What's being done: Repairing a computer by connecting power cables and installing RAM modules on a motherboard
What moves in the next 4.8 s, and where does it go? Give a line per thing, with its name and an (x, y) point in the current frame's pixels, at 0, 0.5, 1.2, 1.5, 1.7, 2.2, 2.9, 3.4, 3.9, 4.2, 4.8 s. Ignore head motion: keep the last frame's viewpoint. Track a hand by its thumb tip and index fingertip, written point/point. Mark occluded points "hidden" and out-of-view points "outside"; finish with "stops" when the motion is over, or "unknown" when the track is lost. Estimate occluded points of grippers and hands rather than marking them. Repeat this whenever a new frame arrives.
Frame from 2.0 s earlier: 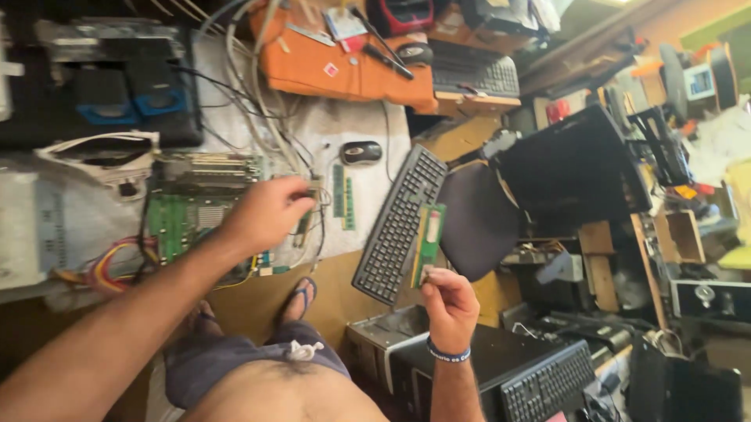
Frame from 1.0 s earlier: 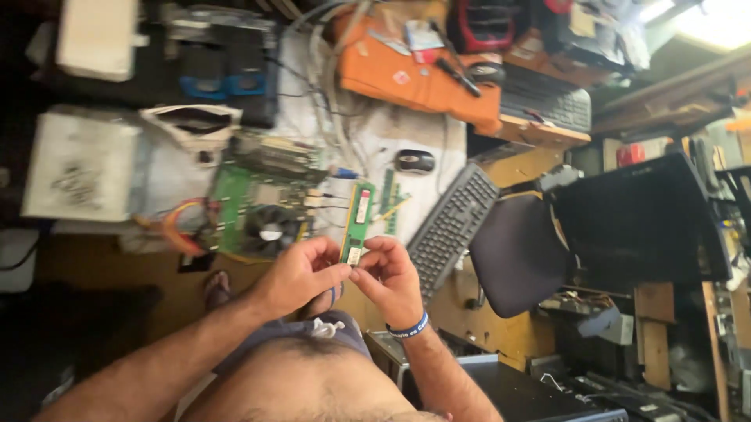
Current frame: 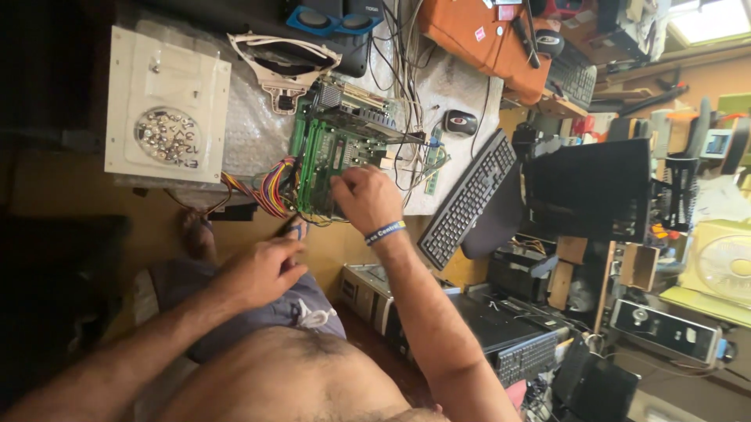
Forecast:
green RAM stick with white label: (336, 168) (320, 165) stops
left hand: (303, 267)/(306, 251) (301, 254)/(304, 228) (304, 257)/(310, 213) (311, 254)/(313, 207) (312, 253)/(312, 203) (314, 255)/(314, 206) (306, 247)/(314, 203) (300, 237)/(316, 204) (295, 237)/(312, 202) (297, 235)/(310, 204) (295, 230)/(305, 207)
right hand: (331, 184)/(340, 191) (314, 171)/(324, 174) (315, 171)/(324, 174) (313, 171)/(323, 176) (314, 171)/(324, 175) (315, 171)/(324, 177) (320, 189)/(329, 130) (318, 199)/(328, 131) stops

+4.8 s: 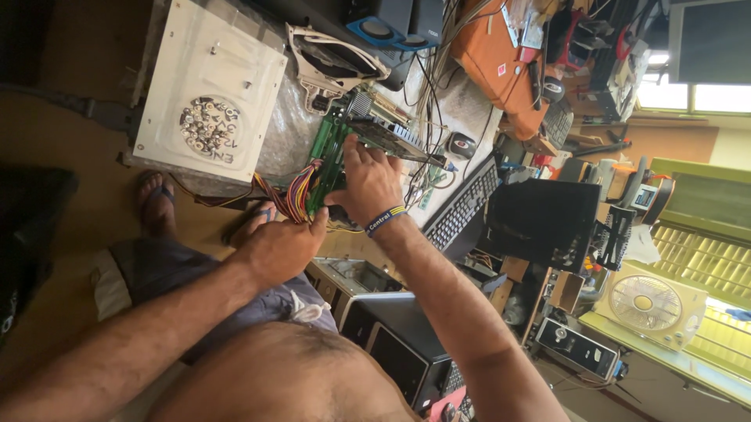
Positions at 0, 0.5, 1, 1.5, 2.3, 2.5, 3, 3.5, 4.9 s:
left hand: (303, 237)/(319, 216) (309, 240)/(323, 217) (330, 227)/(310, 223) (337, 210)/(323, 230) (334, 206)/(322, 232) stops
right hand: (327, 208)/(351, 139) (327, 207)/(352, 137) (336, 182)/(348, 147) (346, 172)/(355, 149) (348, 173)/(354, 151) (346, 174)/(355, 150) (335, 202)/(364, 144) (333, 199)/(362, 137) (343, 173)/(354, 144)

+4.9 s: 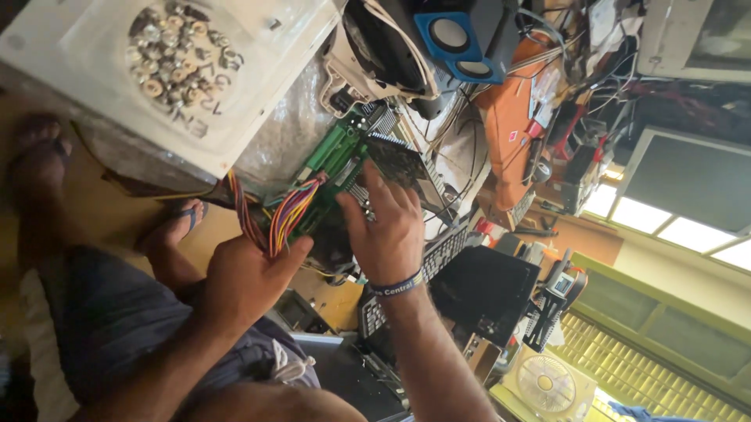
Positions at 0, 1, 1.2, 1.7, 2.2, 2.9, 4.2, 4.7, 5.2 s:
green RAM stick with white label: (338, 191) (341, 184) (338, 181) (337, 184) (338, 185) (336, 189) (332, 180) (328, 179) (323, 182)
left hand: (306, 243)/(272, 270) (305, 259)/(289, 244) (299, 254)/(288, 242) (293, 253)/(272, 265) (284, 254)/(278, 257) (304, 249)/(278, 221) (304, 248)/(270, 245) (304, 234)/(269, 248) (302, 236)/(269, 249)
right hand: (337, 198)/(363, 165) (358, 172)/(355, 187) (355, 168)/(353, 186) (351, 174)/(357, 177) (366, 179)/(365, 157) (358, 174)/(363, 160) (344, 161)/(343, 170) (329, 179)/(338, 190) (323, 182)/(335, 194)

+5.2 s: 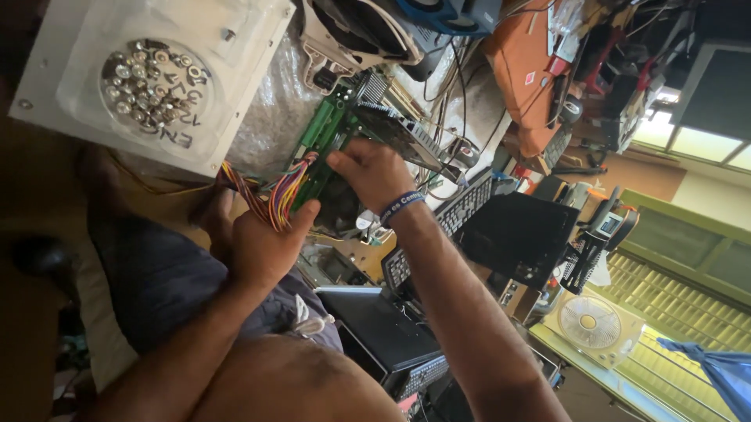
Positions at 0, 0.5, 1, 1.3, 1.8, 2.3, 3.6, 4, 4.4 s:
green RAM stick with white label: (327, 161) (325, 173) (343, 184) (330, 178) (312, 169) (288, 159) (315, 139) stops
left hand: (315, 211)/(290, 223) (298, 231)/(290, 240) (340, 250)/(334, 242) (345, 191)/(362, 167) (306, 210)/(334, 145) (278, 220)/(313, 134) (320, 234)/(343, 205) (222, 298)/(228, 266) (207, 291)/(213, 255)
right hand: (328, 160)/(343, 168) (333, 167)/(345, 161) (381, 221)/(391, 194) (431, 292)/(424, 275) (393, 303)/(382, 295) (362, 297)/(353, 289) (441, 214)/(439, 206) (419, 193)/(420, 183) (434, 210)/(435, 210)

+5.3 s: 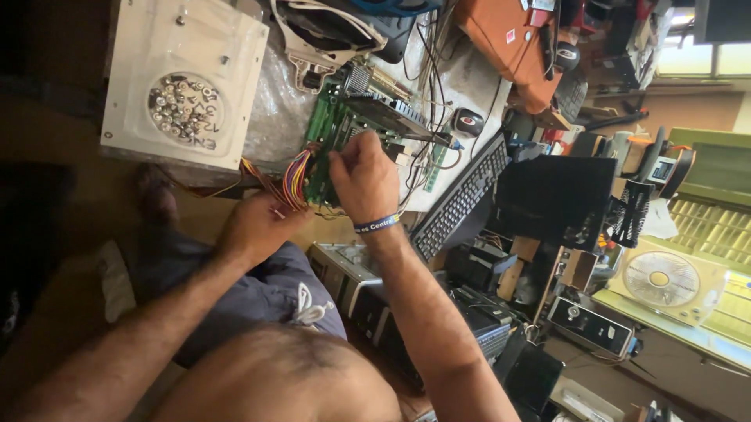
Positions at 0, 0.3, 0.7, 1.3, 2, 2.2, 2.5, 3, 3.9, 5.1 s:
left hand: (313, 214)/(296, 213) (314, 207)/(300, 209) (311, 205)/(298, 208) (318, 200)/(304, 206) (317, 199)/(303, 202) (313, 200)/(301, 206) (313, 201)/(303, 205) (316, 196)/(308, 207) (319, 184)/(304, 202) (310, 204)/(309, 201)
right hand: (330, 157)/(350, 154) (326, 158)/(343, 156) (324, 157)/(341, 157) (326, 159)/(344, 139) (328, 156)/(336, 141) (329, 156)/(335, 138) (323, 176)/(332, 140) (319, 180)/(335, 127) (325, 178)/(336, 143) (321, 175)/(332, 154)

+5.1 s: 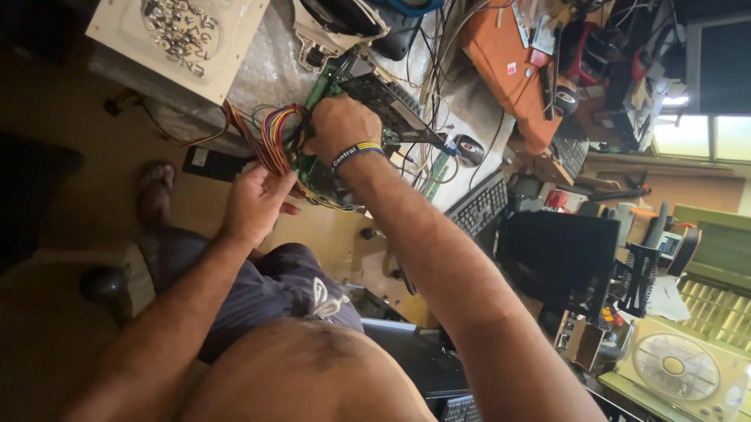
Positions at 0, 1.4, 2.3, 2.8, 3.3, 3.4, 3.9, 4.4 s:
slim green RAM stick: (310, 127) (322, 133) (329, 130) (332, 129) (326, 123) stops
left hand: (290, 175)/(290, 175) (297, 197)/(270, 190) (354, 147)/(368, 128) (331, 147)/(354, 106) (314, 156)/(342, 110) (311, 157)/(340, 110) (312, 153)/(345, 110) (346, 196)/(358, 165)
right hand: (306, 146)/(321, 129) (321, 168)/(343, 124) (414, 285)/(422, 264) (438, 280)/(443, 260) (435, 274)/(436, 256) (433, 274)/(434, 255) (428, 270)/(427, 252) (472, 204)/(473, 188)

